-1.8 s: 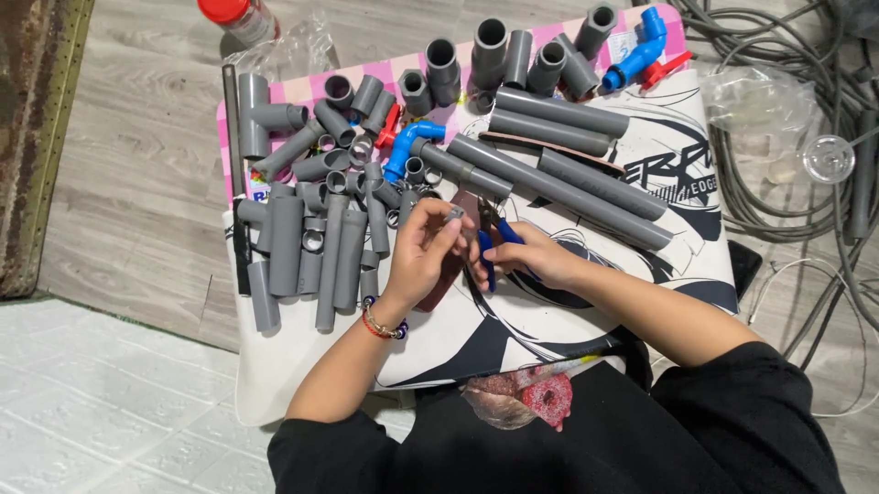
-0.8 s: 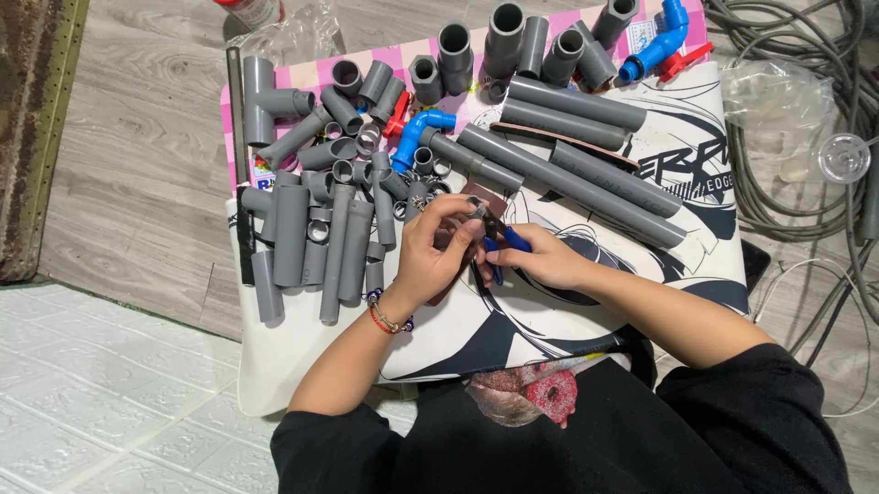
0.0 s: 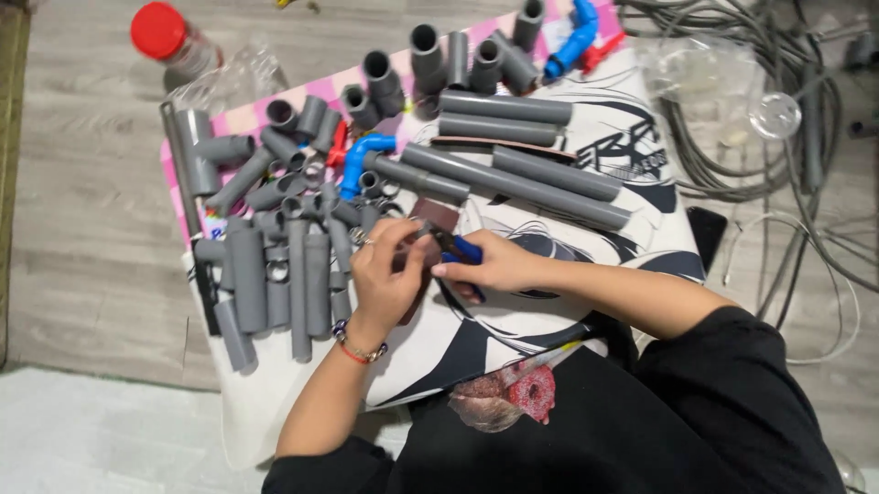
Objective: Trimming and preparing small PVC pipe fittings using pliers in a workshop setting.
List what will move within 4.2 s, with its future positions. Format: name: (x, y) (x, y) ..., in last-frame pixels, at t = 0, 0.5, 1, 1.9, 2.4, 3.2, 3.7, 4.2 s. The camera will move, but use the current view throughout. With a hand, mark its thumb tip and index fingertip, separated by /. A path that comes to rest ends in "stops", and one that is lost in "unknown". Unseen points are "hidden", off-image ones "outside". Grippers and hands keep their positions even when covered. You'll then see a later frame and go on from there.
blue-handled cutting pliers: (453, 247) (452, 244) (452, 252) (459, 262) (458, 275) (454, 255) (456, 236) (451, 240)
small gray PVC ring fitting: (420, 226) (423, 224) (424, 229) (421, 255) (422, 266) (424, 252) stops
left hand: (429, 235)/(422, 226) (429, 231)/(424, 231) (422, 236)/(415, 234) (442, 263)/(422, 267) (427, 280)/(409, 252) (436, 265)/(411, 262) (425, 242)/(407, 245) (415, 240)/(409, 248)
right hand: (441, 273)/(465, 287) (439, 272)/(467, 286) (437, 283)/(465, 295) (442, 280)/(456, 287) (452, 309)/(482, 316) (444, 283)/(466, 296) (442, 260)/(452, 267) (444, 260)/(443, 265)

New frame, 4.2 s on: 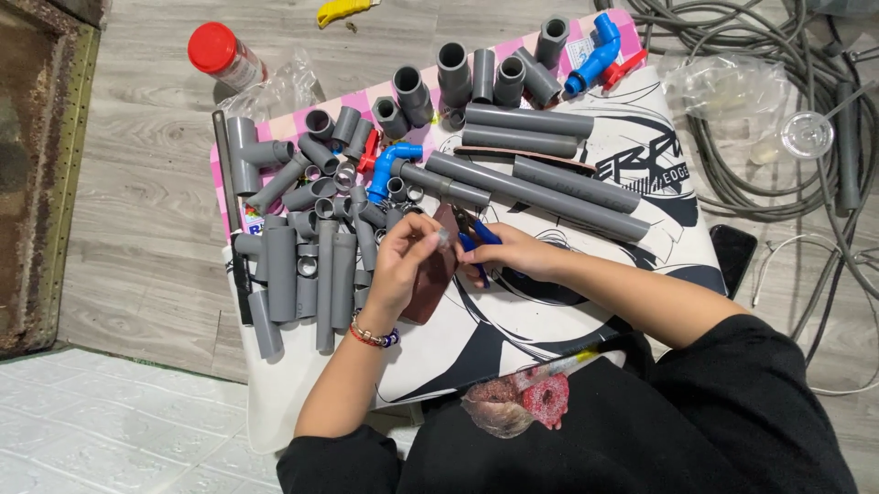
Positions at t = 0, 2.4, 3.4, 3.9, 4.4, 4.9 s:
blue-handled cutting pliers: (471, 235) (446, 233) (448, 235) (452, 211) (470, 203) (481, 198)
small gray PVC ring fitting: (442, 237) (428, 211) (412, 212) (410, 194) (429, 195) (428, 194)
left hand: (437, 232)/(431, 240) (430, 214)/(439, 237) (418, 219)/(436, 235) (431, 217)/(443, 199) (437, 199)/(449, 193) (439, 201)/(441, 193)

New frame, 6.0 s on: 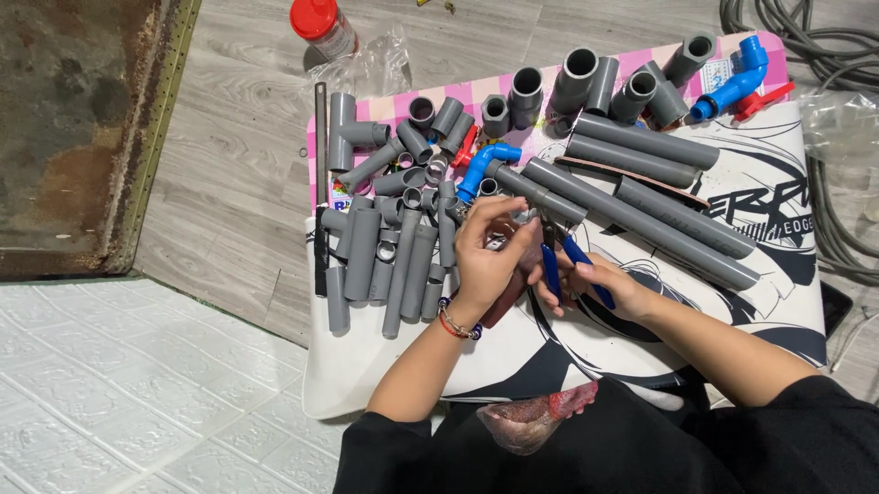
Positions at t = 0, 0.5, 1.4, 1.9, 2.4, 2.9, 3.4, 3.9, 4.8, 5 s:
left hand: (536, 219)/(522, 202) (536, 224)/(527, 188) (539, 229)/(536, 188) (530, 221)/(534, 196) (522, 217)/(530, 199) (533, 223)/(535, 205) stops

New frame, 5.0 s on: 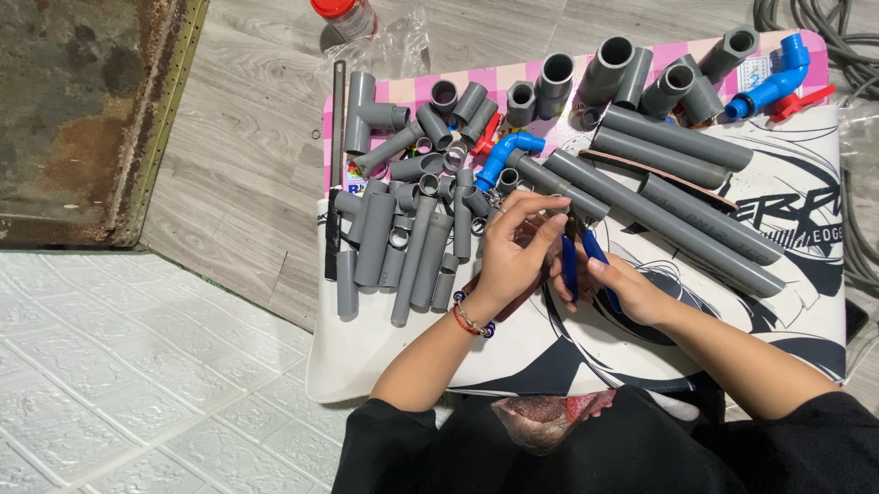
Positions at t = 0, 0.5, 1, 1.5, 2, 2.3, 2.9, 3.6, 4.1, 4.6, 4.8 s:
right hand: (592, 261)/(552, 273) (590, 263)/(554, 267) (589, 260)/(563, 276) (595, 257)/(565, 274) (589, 257)/(558, 265) (588, 258)/(554, 264) (587, 260)/(561, 273) (586, 260)/(554, 265) (587, 259)/(556, 269) (588, 259)/(570, 282) (591, 258)/(575, 287)

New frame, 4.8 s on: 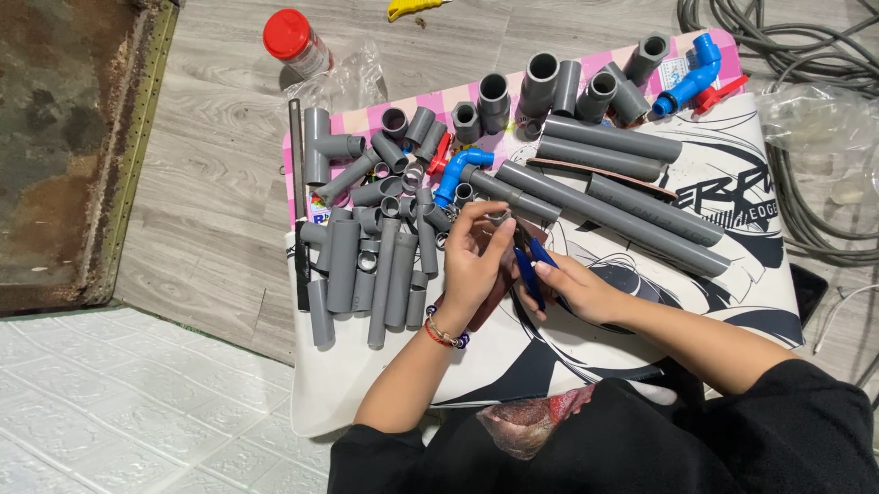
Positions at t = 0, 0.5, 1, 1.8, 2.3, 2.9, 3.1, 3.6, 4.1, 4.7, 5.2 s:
blue-handled cutting pliers: (529, 252) (527, 250) (529, 255) (519, 271) (491, 273) (489, 277) (487, 278) (498, 265) (535, 276) (524, 277) (526, 277)
small gray PVC ring fitting: (500, 215) (498, 215) (504, 220) (479, 219) (469, 215) (471, 220) (471, 220) (465, 215) (495, 235) stops
left hand: (511, 225)/(505, 208) (499, 222)/(511, 208) (513, 228)/(514, 211) (459, 221)/(484, 210) (451, 215)/(481, 208) (453, 219)/(483, 213) (454, 221)/(483, 214) (457, 224)/(474, 203) (478, 237)/(507, 224) (473, 238)/(501, 222) (481, 240)/(506, 226)
right hand: (538, 259)/(529, 289) (537, 262)/(520, 280) (523, 276)/(515, 281) (539, 272)/(521, 250) (642, 488)/(637, 491) (651, 403)/(646, 372) (647, 398)/(634, 345) (500, 313)/(502, 241) (532, 291)/(529, 303) (525, 289)/(521, 303) (528, 286)/(519, 304)

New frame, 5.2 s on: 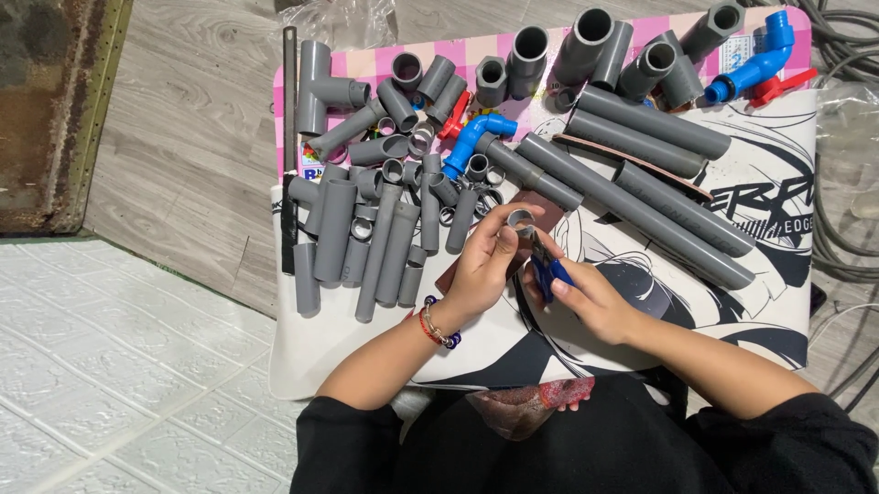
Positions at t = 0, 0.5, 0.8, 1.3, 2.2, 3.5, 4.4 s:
blue-handled cutting pliers: (548, 268) (550, 265) (550, 256) (546, 254) (545, 248) (514, 363) (565, 256)
left hand: (508, 223)/(537, 209) (508, 226)/(534, 207) (512, 219)/(529, 202) (512, 210)/(526, 208) (510, 205)/(532, 195) (518, 218)/(530, 203) (520, 227)/(543, 211)
right hand: (550, 279)/(534, 295) (553, 272)/(540, 297) (557, 259)/(542, 295) (550, 252)/(537, 302) (551, 243)/(539, 293) (515, 371)/(502, 321) (576, 268)/(557, 281)

